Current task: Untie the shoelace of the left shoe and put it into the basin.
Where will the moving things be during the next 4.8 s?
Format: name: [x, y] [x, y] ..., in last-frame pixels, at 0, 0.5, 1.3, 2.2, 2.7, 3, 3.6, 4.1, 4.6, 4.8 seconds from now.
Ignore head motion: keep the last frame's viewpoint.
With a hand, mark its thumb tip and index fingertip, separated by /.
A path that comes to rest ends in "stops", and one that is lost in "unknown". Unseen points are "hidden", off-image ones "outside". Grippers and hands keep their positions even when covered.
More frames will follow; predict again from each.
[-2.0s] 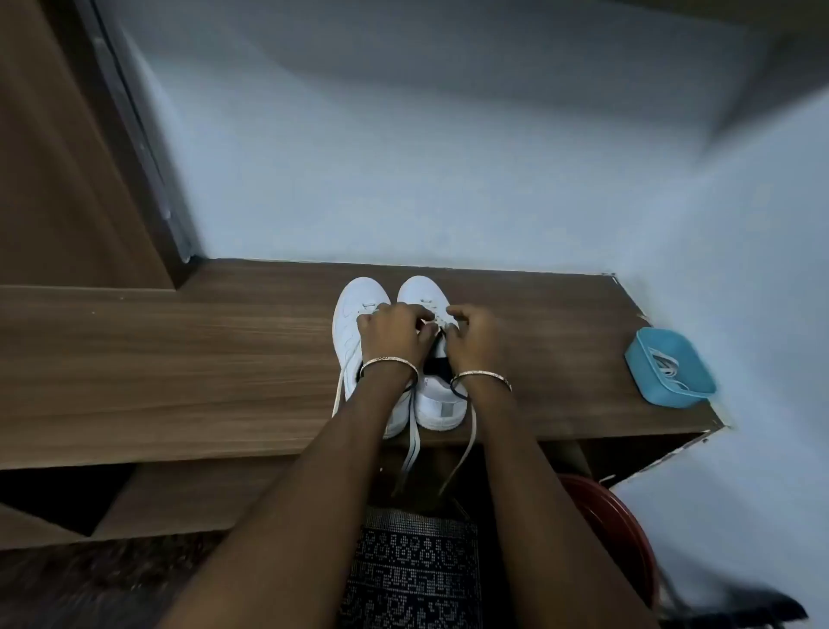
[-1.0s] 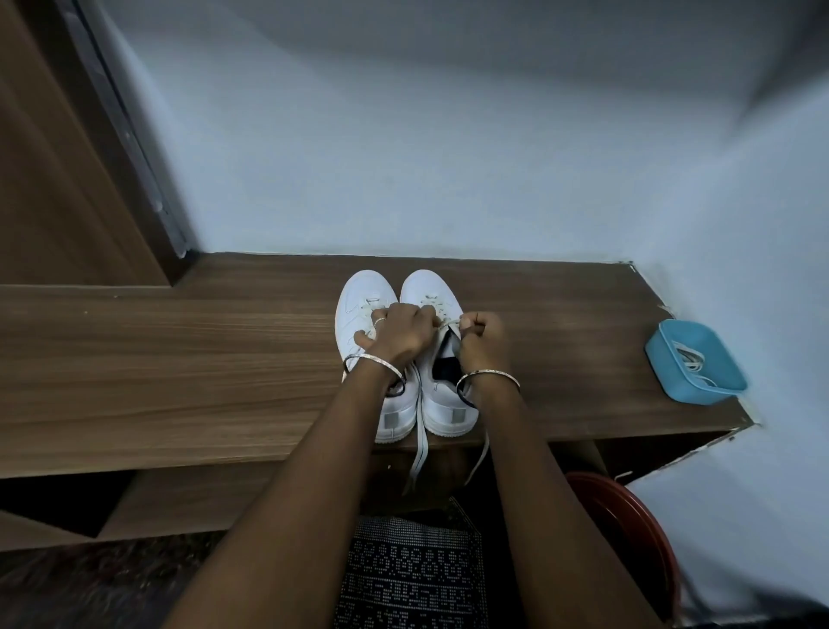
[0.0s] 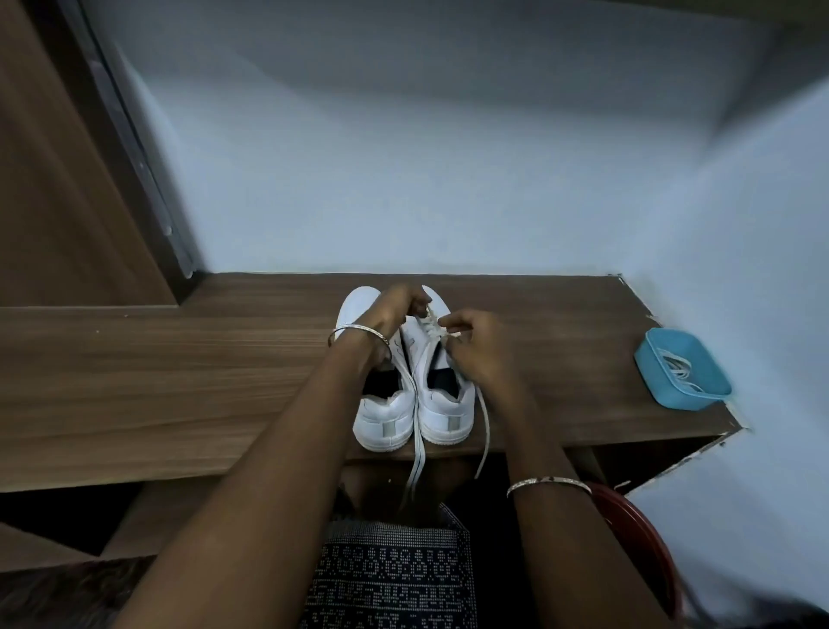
white shoelace: [437, 329] [410, 328] [435, 335] [435, 322] [435, 330] [439, 334] [444, 334] [438, 327] [421, 327] [414, 328]
left hand: [422, 303]/[426, 307] [291, 262]/[281, 281] [434, 341]/[424, 339] [355, 219]/[348, 241] [434, 331]/[425, 327] [438, 337]/[430, 322] [435, 335]/[434, 330] [417, 313]/[419, 311] [345, 303]/[354, 291] [298, 307]/[306, 293]
right hand: [448, 338]/[437, 324] [465, 326]/[462, 327] [456, 304]/[461, 302] [758, 36]/[764, 2] [482, 308]/[474, 306] [452, 349]/[449, 331] [450, 344]/[455, 337] [453, 336]/[466, 334] stops

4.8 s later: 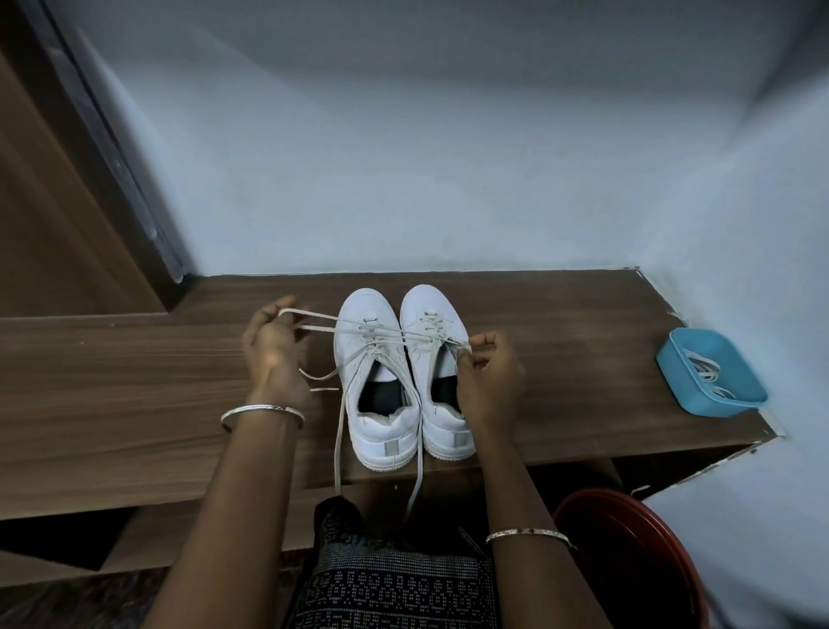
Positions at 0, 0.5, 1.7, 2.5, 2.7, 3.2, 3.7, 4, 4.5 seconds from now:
white shoelace: [417, 336] [398, 345] [429, 337] [432, 338] [430, 338] [438, 341] [431, 338] [438, 335] [448, 339]
left hand: [290, 316]/[297, 301] [162, 379]/[179, 362] [429, 351]/[404, 327] [437, 349]/[410, 321] [438, 346]/[410, 319] [436, 348]/[417, 325] [440, 344]/[419, 324] [440, 343]/[423, 324] [438, 339]/[442, 325]
right hand: [462, 350]/[472, 344] [466, 350]/[474, 344] [457, 328]/[459, 331] [462, 343]/[454, 323] [446, 340]/[444, 339] [548, 344]/[556, 337] [465, 327]/[464, 327] [566, 341]/[569, 338] [448, 353]/[452, 332]

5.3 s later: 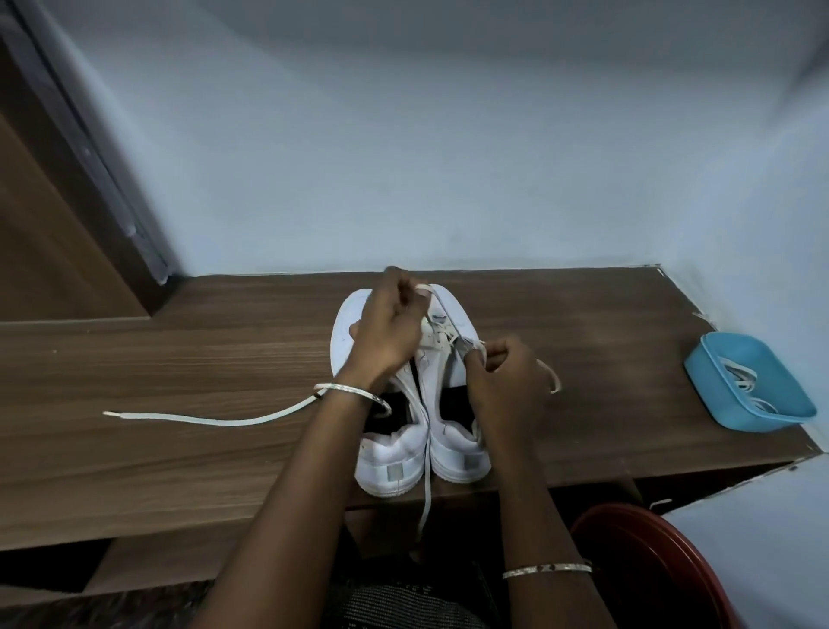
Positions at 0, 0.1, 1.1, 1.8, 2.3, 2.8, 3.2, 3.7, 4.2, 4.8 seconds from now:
white shoelace: [442, 327] [434, 323] [405, 342] [439, 333] [443, 333] [452, 336] [459, 337] [453, 332] [439, 331] [446, 337]
left hand: [428, 290]/[426, 294] [398, 271]/[395, 266] [291, 319]/[252, 316] [429, 339]/[421, 330] [434, 343]/[419, 332] [433, 344]/[418, 339] [431, 343]/[420, 345] [434, 340]/[424, 347] [412, 322]/[416, 329] [453, 345]/[431, 339]
right hand: [477, 349]/[483, 355] [476, 350]/[484, 357] [475, 352]/[484, 360] [468, 349]/[458, 325] [480, 309]/[486, 316] [558, 312]/[548, 326] [610, 338]/[606, 349] [637, 353]/[639, 354] [447, 335]/[456, 327] [458, 355]/[443, 328]

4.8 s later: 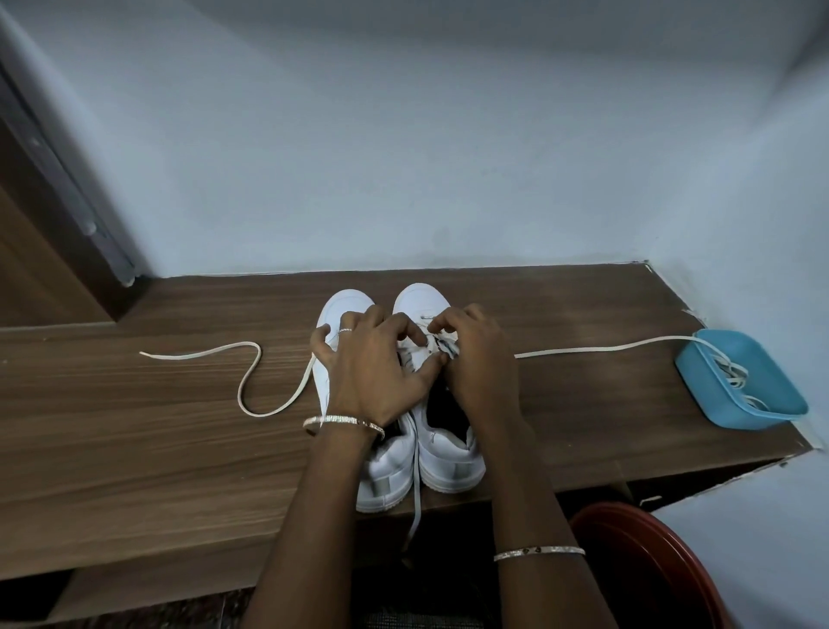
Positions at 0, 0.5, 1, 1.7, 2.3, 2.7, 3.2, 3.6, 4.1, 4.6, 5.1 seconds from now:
white shoelace: [435, 340] [439, 331] [437, 328] [419, 330] [418, 331] [417, 335] [421, 334] [410, 336] [436, 341] [428, 341] [412, 341]
left hand: [443, 349]/[419, 343] [428, 318]/[428, 316] [423, 324]/[413, 333] [388, 301]/[393, 315] [392, 308]/[395, 319] [376, 292]/[375, 290] [382, 318]/[389, 323] [307, 327]/[314, 338] [418, 323]/[425, 322] [398, 325]/[396, 326] [356, 303]/[343, 292]
right hand: [448, 359]/[431, 330] [450, 335]/[456, 337] [451, 336]/[457, 336] [455, 333]/[459, 335] [456, 333]/[459, 335] [457, 333]/[458, 336] [458, 337]/[458, 338] [455, 347]/[456, 338] [463, 375]/[458, 357] [468, 382]/[459, 363] [455, 357]/[453, 338]

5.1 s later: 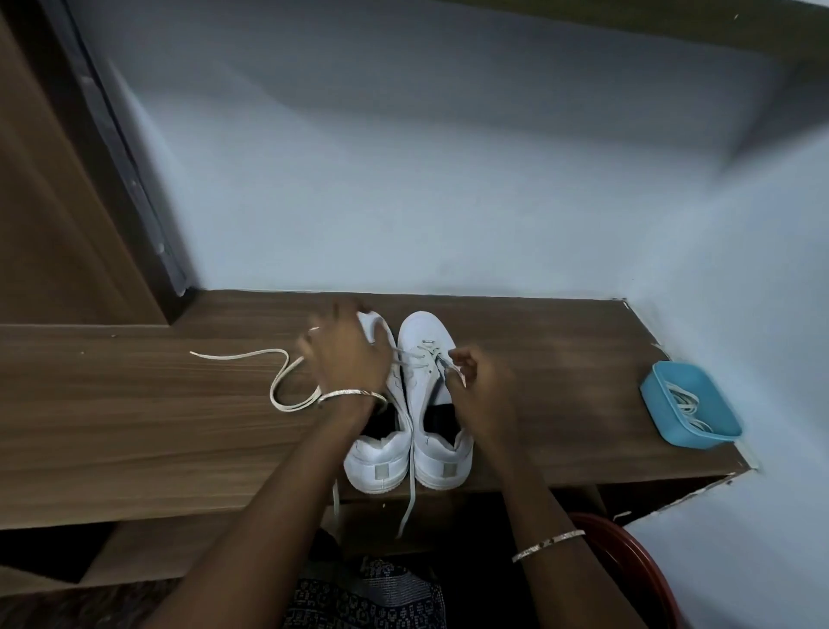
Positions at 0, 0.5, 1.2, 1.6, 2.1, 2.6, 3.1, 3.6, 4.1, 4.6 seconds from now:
white shoelace: [417, 355] [413, 350] [417, 354] [425, 353] [420, 353] [431, 353] [421, 353] [432, 352] [428, 352] [444, 349]
left hand: [375, 323]/[365, 313] [424, 378]/[415, 371] [410, 375]/[407, 364] [412, 372]/[408, 364] [414, 369]/[408, 365] [415, 373]/[408, 365] [413, 371]/[408, 367] [411, 376]/[405, 369] [430, 359]/[413, 372] [432, 344]/[437, 338]
right hand: [450, 371]/[450, 355] [443, 356]/[438, 357] [432, 366]/[430, 359] [478, 343]/[478, 345] [431, 365]/[431, 355] [523, 353]/[519, 358] [436, 357]/[434, 359] [534, 363]/[531, 369] [444, 368]/[450, 359] [468, 371]/[471, 382]

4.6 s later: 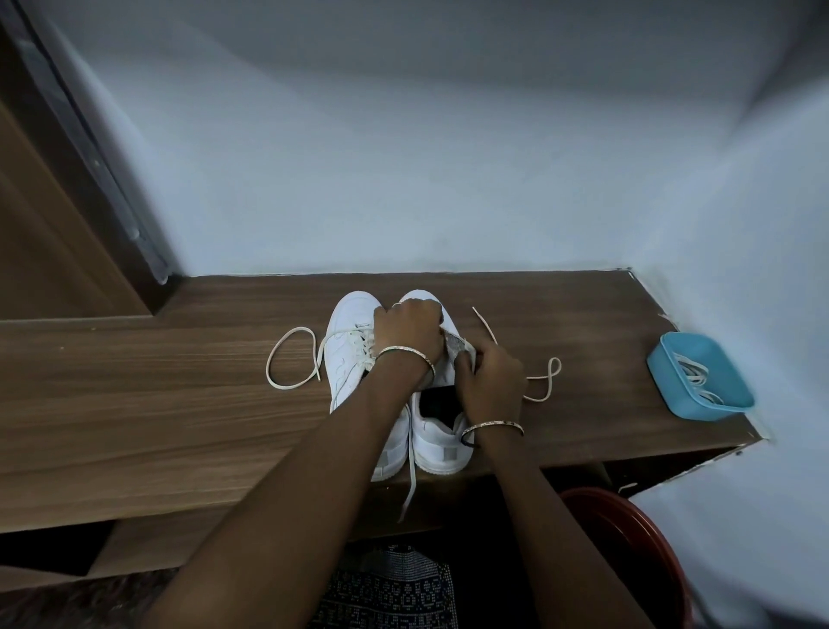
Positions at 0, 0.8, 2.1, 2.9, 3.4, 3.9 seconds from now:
white shoelace: [442, 329] [420, 326] [433, 328] [404, 326] [434, 331] [403, 326]
left hand: [428, 325]/[434, 318] [377, 298]/[385, 292] [419, 312]/[418, 303] [290, 307]/[275, 309] [417, 324]/[419, 321] [301, 309]/[298, 317]

